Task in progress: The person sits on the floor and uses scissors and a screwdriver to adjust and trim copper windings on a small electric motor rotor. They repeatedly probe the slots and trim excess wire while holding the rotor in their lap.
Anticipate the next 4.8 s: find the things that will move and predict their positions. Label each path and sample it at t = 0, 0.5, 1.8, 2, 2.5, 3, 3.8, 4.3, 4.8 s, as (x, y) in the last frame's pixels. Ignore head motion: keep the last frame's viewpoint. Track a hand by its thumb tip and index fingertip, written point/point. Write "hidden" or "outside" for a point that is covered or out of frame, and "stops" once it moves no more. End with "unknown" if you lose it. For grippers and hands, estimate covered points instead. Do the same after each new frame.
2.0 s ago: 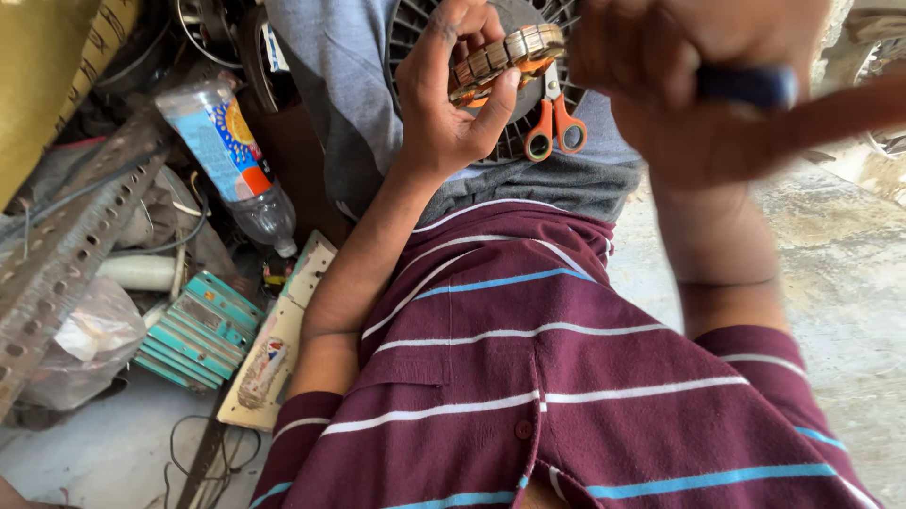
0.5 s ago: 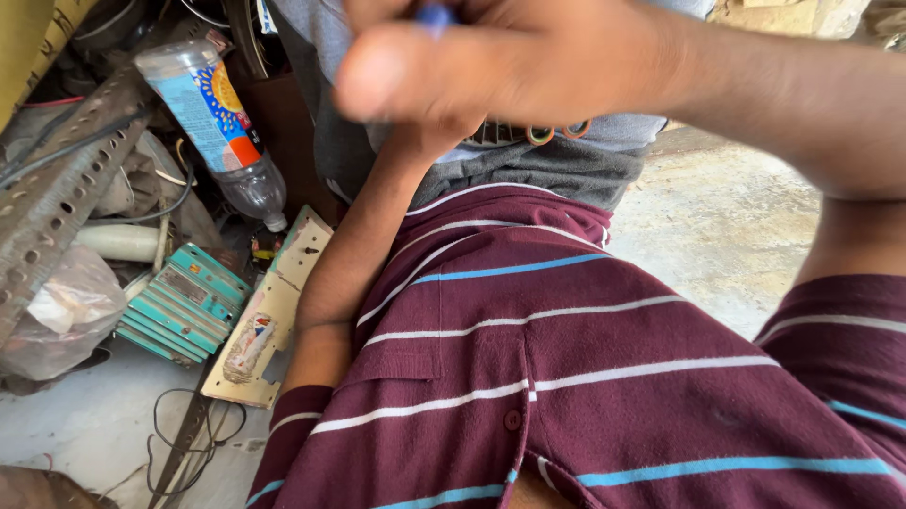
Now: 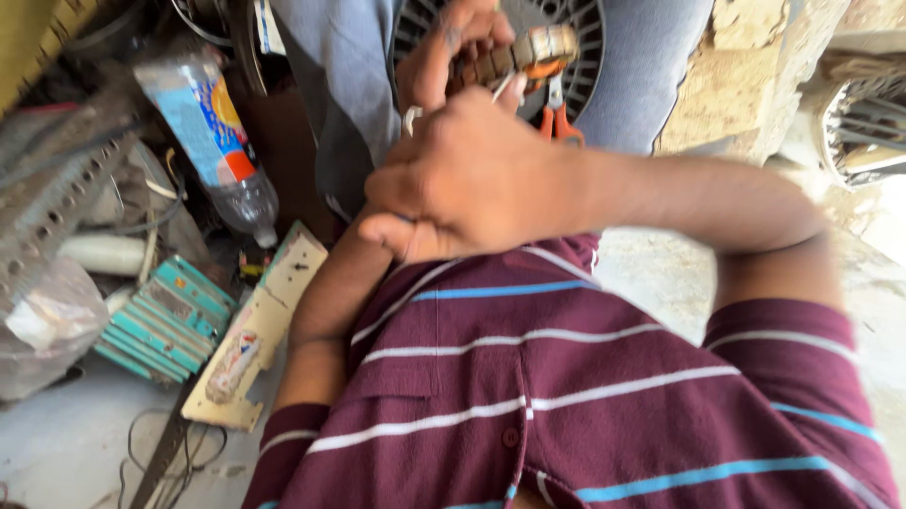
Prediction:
copper-wound motor rotor: (515, 59) (538, 51) (502, 101) (494, 95) (496, 87) (495, 70) (488, 93) (500, 93) (504, 83)
blue-handled screwdriver: (478, 120) hidden (569, 68) (562, 61) (512, 52) outside outside (510, 156) (466, 146)
left hand: (543, 68)/(520, 5) (506, 71)/outside (530, 140)/(473, 41) (516, 145)/(462, 52) (516, 135)/(467, 46) (511, 126)/(476, 34) (518, 117)/(474, 39) (526, 105)/(480, 30) (520, 97)/(483, 43)
right hand: (371, 238)/(414, 205) (383, 145)/(456, 153) outside/(707, 16) outside/(687, 35) outside (451, 3)/(517, 21) outside/(616, 53) (527, 271)/(533, 251) (396, 257)/(464, 219)

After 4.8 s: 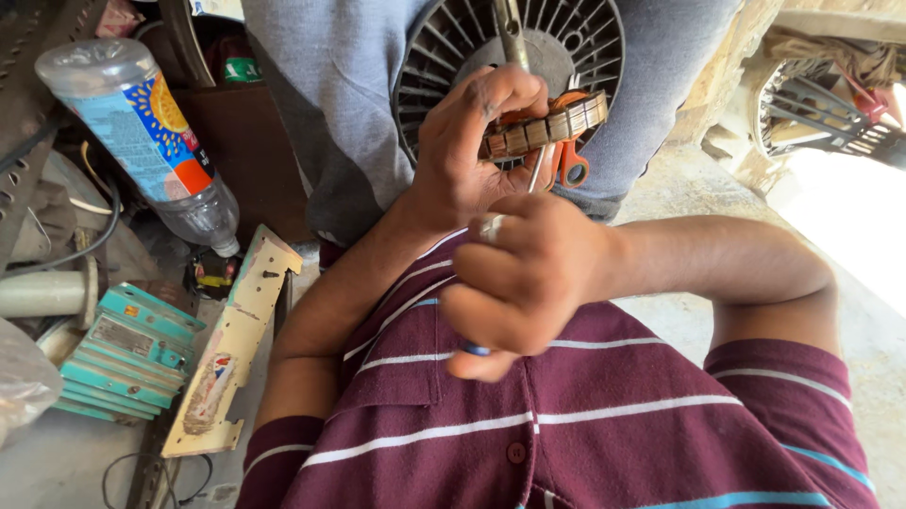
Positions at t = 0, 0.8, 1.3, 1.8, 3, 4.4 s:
copper-wound motor rotor: (545, 127) (556, 136) (568, 155) (574, 146) (564, 148) (548, 129)
blue-handled screwdriver: (521, 219) (638, 273) (793, 339) (707, 285) (791, 324) (691, 184)
left hand: (557, 138)/(531, 85) (569, 147)/(549, 65) (589, 152)/(567, 67) (568, 147)/(558, 62) (558, 140)/(561, 72) (558, 196)/(543, 122)
right hand: (455, 354)/(516, 296) (739, 358)/(636, 278) outside/(796, 366) (833, 381)/(696, 297) outside/(823, 216) (716, 213)/(670, 239)

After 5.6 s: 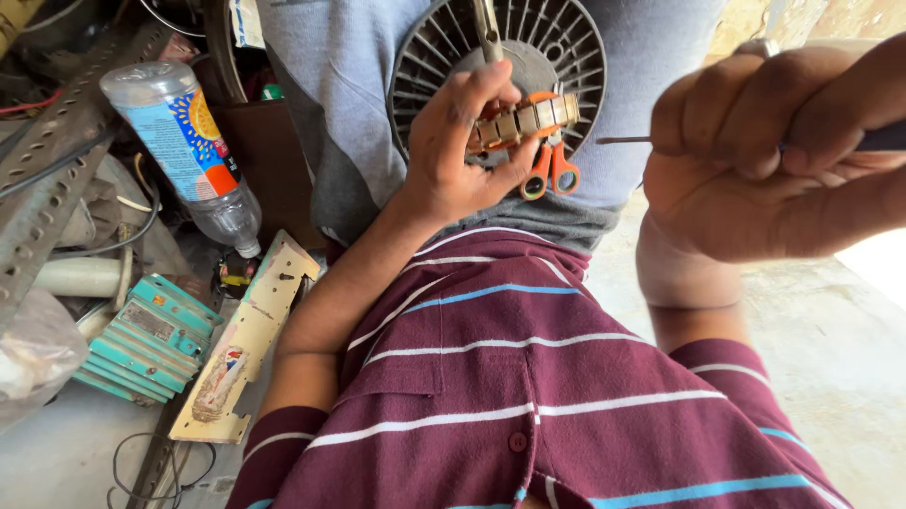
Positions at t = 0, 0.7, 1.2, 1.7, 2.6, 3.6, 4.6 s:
copper-wound motor rotor: (522, 123) (537, 107) (536, 105) (536, 97) (540, 106) (541, 97) (545, 91)
blue-handled screwdriver: (722, 139) (677, 191) (647, 184) (609, 218) (685, 213) (695, 136) (651, 175)
left hand: (534, 130)/(504, 62) (540, 110)/(534, 64) (532, 122)/(529, 64) (530, 109)/(522, 60) (533, 119)/(528, 53) (556, 106)/(520, 32) (536, 99)/(523, 39)
right hand: outside/(802, 147) (784, 229)/(703, 217) (743, 234)/(679, 212) (639, 291)/(614, 245) (813, 320)/(696, 242) (847, 176)/(723, 159) (733, 250)/(683, 226)

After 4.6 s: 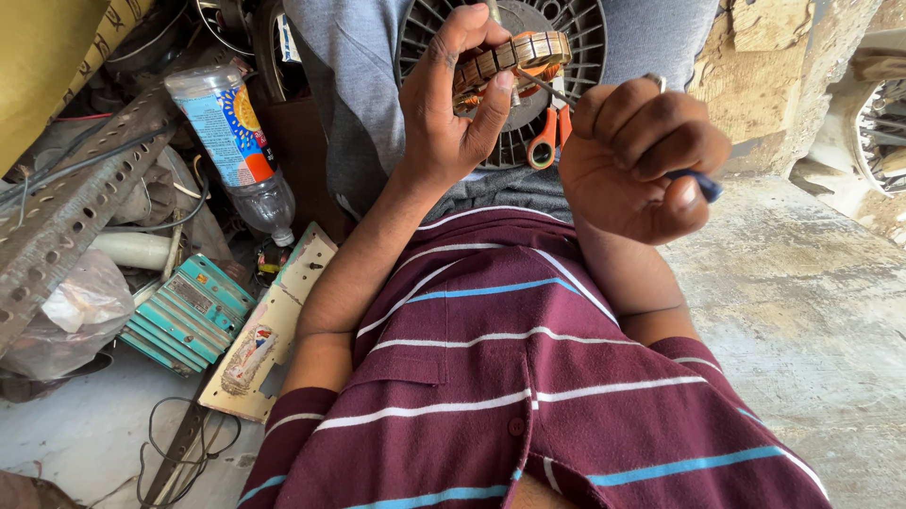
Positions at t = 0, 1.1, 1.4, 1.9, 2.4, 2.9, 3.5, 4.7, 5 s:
copper-wound motor rotor: (511, 62) (514, 67) (524, 62) (528, 49) (526, 48) (532, 52) (530, 49) (517, 51) (516, 54)
blue-handled screwdriver: (606, 124) (651, 106) (661, 102) (589, 130) (579, 131) (547, 140) (544, 151) (605, 119) (599, 121)
left hand: (506, 73)/(482, 13) (515, 67)/(509, 65) (515, 67)/(504, 64) (501, 60)/(501, 50) (512, 65)/(508, 48) (526, 66)/(514, 48) (521, 63)/(515, 41) (530, 71)/(504, 24) (527, 72)/(500, 16)
right hand: (686, 188)/(649, 179) (579, 3)/(584, 30) (719, 95)/(699, 95) (618, 154)/(603, 136) (618, 162)/(596, 139) (561, 167)/(556, 141) (548, 172)/(551, 135) (606, 133)/(617, 117) (608, 137)/(612, 123)

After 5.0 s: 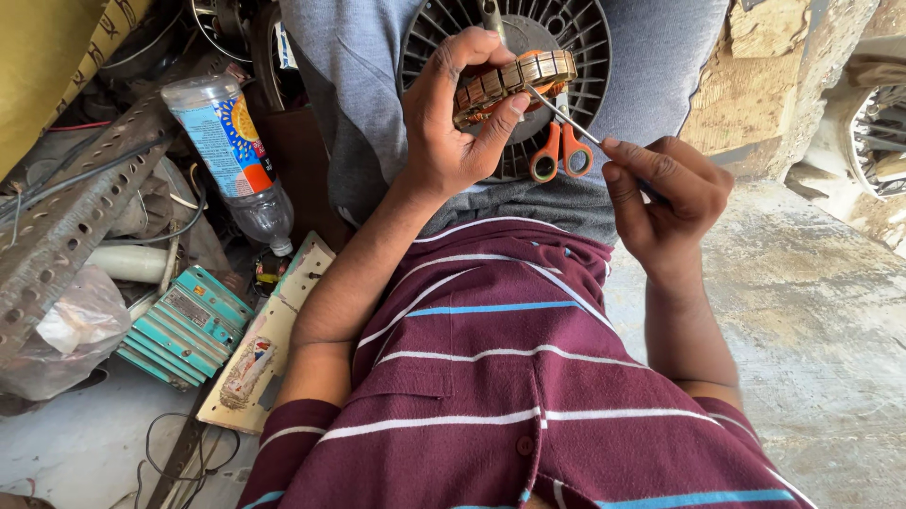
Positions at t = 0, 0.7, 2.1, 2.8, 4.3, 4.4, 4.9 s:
copper-wound motor rotor: (515, 79) (510, 87) (507, 87) (510, 89) (501, 93) stops
blue-handled screwdriver: (599, 143) (554, 154) (555, 142) (528, 114) (534, 113) (534, 118) (527, 114)
left hand: (526, 96)/(498, 42) (523, 97)/(491, 67) (512, 100)/(485, 55) (514, 102)/(491, 57) (507, 100)/(485, 65) stops
right hand: (609, 159)/(612, 145) (564, 194)/(562, 155) (576, 188)/(559, 141) (584, 163)/(611, 161) (603, 150)/(594, 143) (598, 146)/(588, 140) (588, 169)/(577, 153)

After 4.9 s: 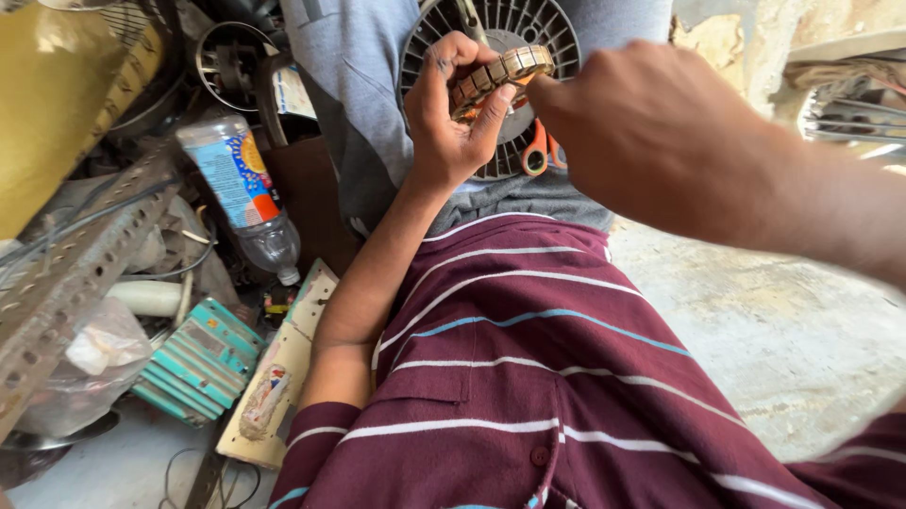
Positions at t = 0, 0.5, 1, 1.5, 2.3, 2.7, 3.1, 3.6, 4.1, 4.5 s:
blue-handled screwdriver: (527, 86) (527, 91) (514, 95) (535, 101) (568, 110) (553, 119) (552, 116) (523, 105) (525, 115) (516, 102)
left hand: (505, 84)/(477, 52) (505, 82)/(478, 59) (502, 78)/(474, 52) (504, 84)/(476, 57) (505, 78)/(476, 37) (507, 82)/(476, 44) (515, 77)/(500, 56) (515, 85)/(504, 65) (511, 81)/(496, 68) (508, 81)/(493, 60)
right hand: (589, 127)/(576, 117) (597, 145)/(543, 90) (544, 111)/(553, 99) (580, 114)/(593, 109) (589, 146)/(572, 102) (577, 156)/(562, 113) (582, 170)/(556, 113) (550, 159)/(535, 103) (564, 156)/(536, 113) (552, 154)/(530, 111)

